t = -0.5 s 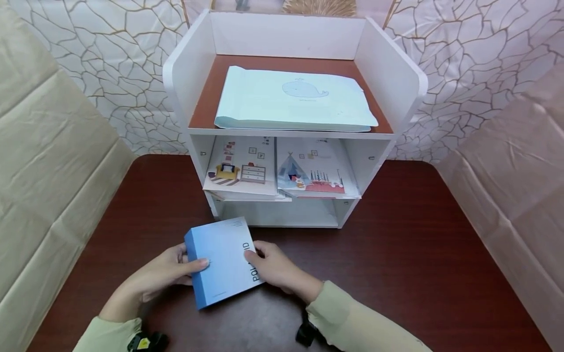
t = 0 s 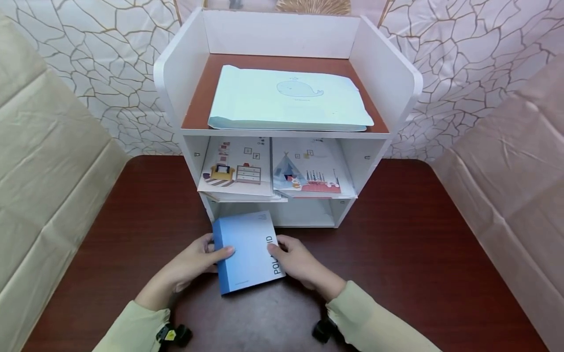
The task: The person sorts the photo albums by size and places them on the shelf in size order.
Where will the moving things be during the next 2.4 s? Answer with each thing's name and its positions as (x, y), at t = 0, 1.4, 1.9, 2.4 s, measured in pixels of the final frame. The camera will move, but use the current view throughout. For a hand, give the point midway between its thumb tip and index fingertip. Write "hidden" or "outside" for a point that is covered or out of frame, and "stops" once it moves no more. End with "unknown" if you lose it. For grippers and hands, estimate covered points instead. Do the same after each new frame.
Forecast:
blue Polaroid photo album: (248, 251) (250, 227) (246, 216) (245, 211)
left hand: (234, 239) (236, 233) (231, 226) (235, 224)
right hand: (271, 242) (270, 238) (266, 233) (266, 229)

